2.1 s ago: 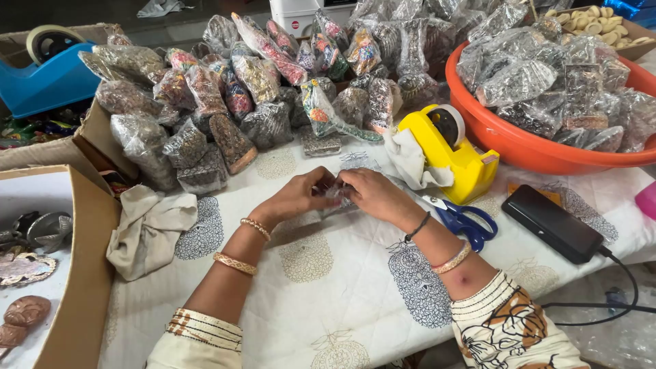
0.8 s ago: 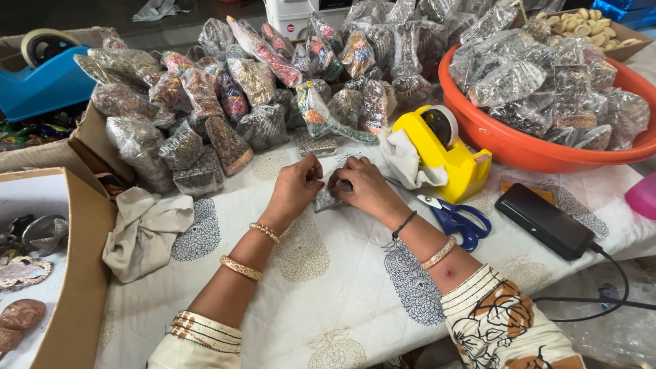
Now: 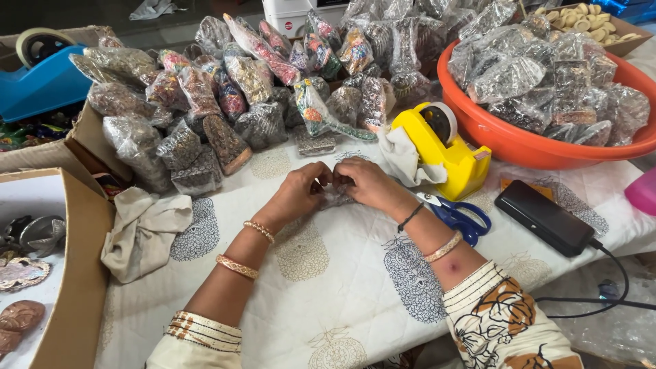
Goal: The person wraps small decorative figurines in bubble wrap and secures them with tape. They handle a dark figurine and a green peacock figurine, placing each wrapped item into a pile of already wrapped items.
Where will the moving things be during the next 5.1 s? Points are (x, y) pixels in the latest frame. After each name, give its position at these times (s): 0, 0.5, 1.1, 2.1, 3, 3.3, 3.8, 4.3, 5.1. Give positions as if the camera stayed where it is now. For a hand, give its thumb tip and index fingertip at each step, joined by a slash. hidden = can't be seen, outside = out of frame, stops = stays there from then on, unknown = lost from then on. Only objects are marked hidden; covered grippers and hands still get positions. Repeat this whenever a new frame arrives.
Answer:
dark painted figurine: (332, 191) (337, 190) (335, 191) (362, 192) stops
clear bubble wrap sheet: (332, 195) (336, 194) (334, 194) (361, 193) stops
left hand: (329, 197)/(328, 180) (328, 194)/(326, 185) (339, 197)/(327, 185) (346, 210)/(352, 195) stops
right hand: (345, 190)/(342, 182) (339, 191)/(345, 181) (341, 192)/(344, 184) (361, 185)/(352, 181) (366, 175)/(371, 167) (372, 194)/(362, 175) (368, 186)/(367, 177) (363, 196)/(363, 175) (363, 192)/(360, 177)

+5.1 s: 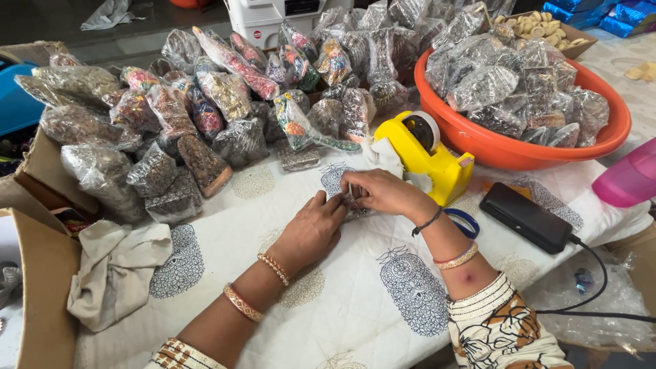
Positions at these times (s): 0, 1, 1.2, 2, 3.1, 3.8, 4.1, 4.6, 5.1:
dark painted figurine: (352, 202) (351, 203) (351, 203) (347, 202) (342, 202) (332, 204) stops
clear bubble wrap sheet: (354, 203) (353, 201) (353, 200) (352, 197) (341, 204) (327, 212) (327, 215) (312, 213) (324, 220)
left hand: (336, 229)/(343, 212) (337, 228)/(343, 211) (336, 226)/(343, 208) (335, 221)/(335, 191) (334, 222)/(341, 186) (311, 225)/(312, 223) (317, 229)/(329, 208) (290, 210)/(272, 210) (298, 235)/(297, 229)
right hand: (353, 206)/(350, 191) (365, 203)/(364, 199) (361, 203)/(363, 189) (349, 174)/(360, 164) (353, 216)/(346, 191) (349, 225)/(342, 194) (348, 228)/(339, 187) (353, 231)/(335, 190) (353, 228)/(344, 192)

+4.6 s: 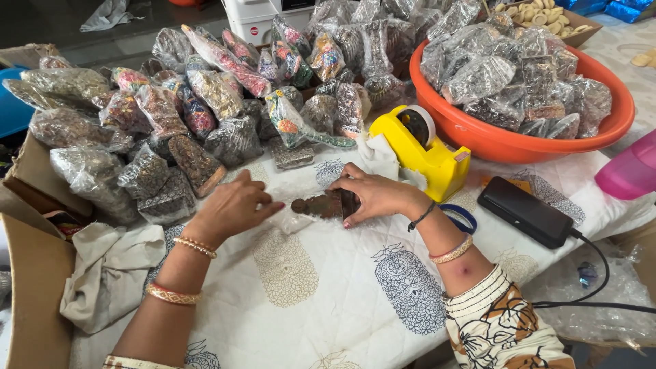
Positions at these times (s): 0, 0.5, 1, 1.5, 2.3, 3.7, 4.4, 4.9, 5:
dark painted figurine: (326, 205) (328, 203) (331, 195) (330, 171) (317, 204) (317, 201) (322, 202) stops
clear bubble wrap sheet: (308, 212) (319, 219) (322, 214) (330, 214) (314, 216) (319, 210) (328, 206) (330, 212) (329, 212)
left hand: (284, 210)/(267, 210) (293, 234)/(292, 229) (301, 226)/(301, 213) (296, 240)/(297, 236) (274, 223)/(277, 220) (283, 200)/(289, 181) (317, 218)/(319, 205) (314, 209)/(316, 204) (314, 212)/(311, 198)
right hand: (348, 229)/(330, 188) (349, 227)/(340, 190) (348, 219)/(343, 188) (342, 190)/(330, 174) (337, 227)/(322, 188) (339, 216)/(330, 191) (330, 201)/(331, 187) (330, 186)/(324, 174) (329, 187)/(325, 179)

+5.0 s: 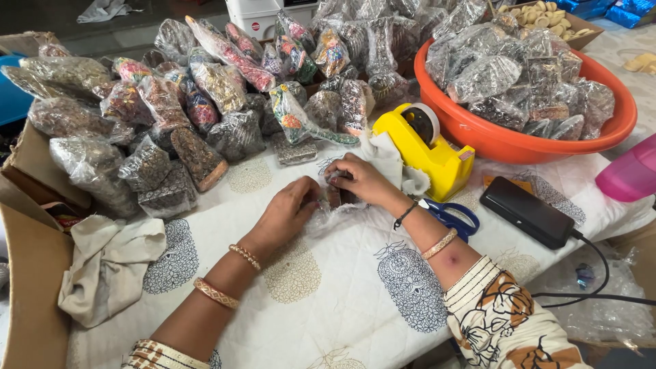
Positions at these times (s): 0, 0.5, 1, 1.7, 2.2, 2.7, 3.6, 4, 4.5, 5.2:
dark painted figurine: (327, 196) (331, 202) (336, 198) (332, 203) (333, 199) (332, 198) (340, 198) stops
clear bubble wrap sheet: (331, 207) (339, 211) (345, 209) (342, 212) (342, 210) (341, 210) (348, 208) (349, 213) (346, 216) (347, 203)
left hand: (317, 206)/(315, 193) (317, 209)/(326, 191) (320, 215)/(340, 194) (321, 219)/(342, 197) (320, 219)/(338, 198) (318, 218)/(334, 190) (327, 216)/(335, 193) (329, 219)/(332, 196) (330, 220)/(329, 199) (330, 218)/(334, 185)
right hand: (332, 183)/(328, 174) (341, 197)/(337, 190) (374, 222)/(340, 169) (348, 183)/(348, 176) (347, 187)/(341, 174) (342, 187)/(341, 174) (345, 186)/(336, 176) (360, 226)/(347, 202) (349, 221)/(351, 209) (350, 190)/(357, 185)

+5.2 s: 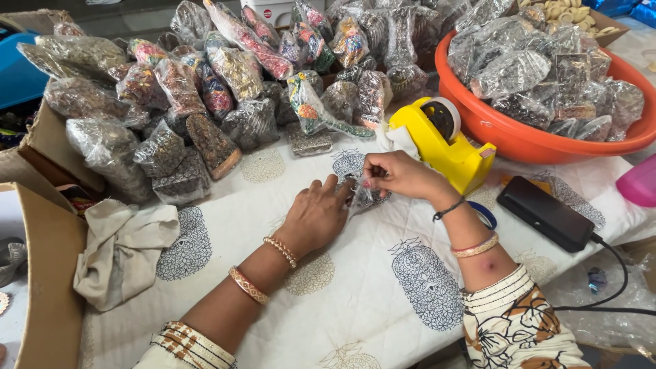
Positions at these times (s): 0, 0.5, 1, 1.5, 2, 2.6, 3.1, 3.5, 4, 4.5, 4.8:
dark painted figurine: (359, 195) (355, 190) (350, 195) (345, 199) (344, 201) (348, 202) (342, 200) (341, 203) (340, 200) stops
clear bubble wrap sheet: (362, 197) (354, 197) (348, 204) (340, 212) (341, 213) (340, 223) (334, 217) (321, 217) (318, 212) (322, 205) (327, 192)
left hand: (344, 211)/(349, 178) (340, 209)/(345, 176) (339, 205)/(343, 187) (320, 249)/(345, 196) (328, 208)/(331, 199) (330, 223)/(341, 219) (315, 230)/(322, 225) (298, 216)/(317, 181) (302, 196)/(301, 192) (292, 194)/(298, 189) (293, 170)/(291, 171)
right hand: (365, 184)/(372, 179) (359, 188)/(356, 165) (354, 184)/(350, 175) (354, 185)/(347, 175) (358, 205)/(347, 176) (363, 212)/(354, 195) (352, 203)/(344, 178) (348, 200)/(344, 185) (345, 197)/(345, 182) (371, 195)/(367, 194) (351, 180)/(373, 172)

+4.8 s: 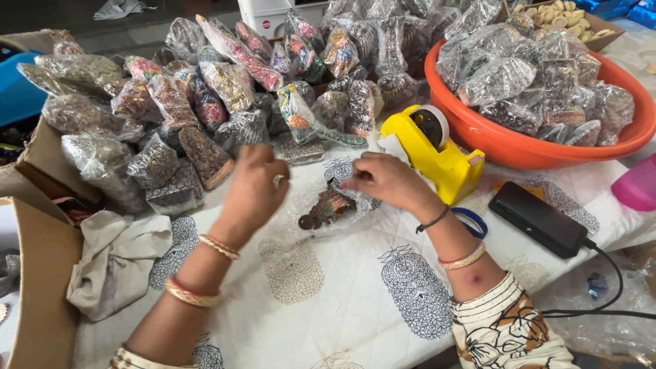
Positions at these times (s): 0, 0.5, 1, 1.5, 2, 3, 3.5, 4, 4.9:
dark painted figurine: (329, 206) (329, 200) (328, 201) (335, 198) (331, 199) (335, 202) (341, 207) (338, 203) (343, 177)
clear bubble wrap sheet: (320, 200) (342, 205) (333, 211) (345, 207) (348, 203) (338, 215) (339, 217) (334, 213) (334, 213)
left hand: (286, 179)/(284, 179) (322, 224)/(321, 187) (305, 240)/(305, 194) (329, 217)/(306, 184) (329, 231)/(318, 189) (322, 236)/(312, 185) (309, 246)/(305, 184) stops
right hand: (344, 187)/(365, 179) (376, 189)/(377, 180) (354, 217)/(351, 178) (351, 179)/(357, 170) (350, 162)/(355, 163) (337, 180)/(339, 171) (349, 199)/(351, 184) (347, 184)/(346, 178) (351, 161)/(344, 167)

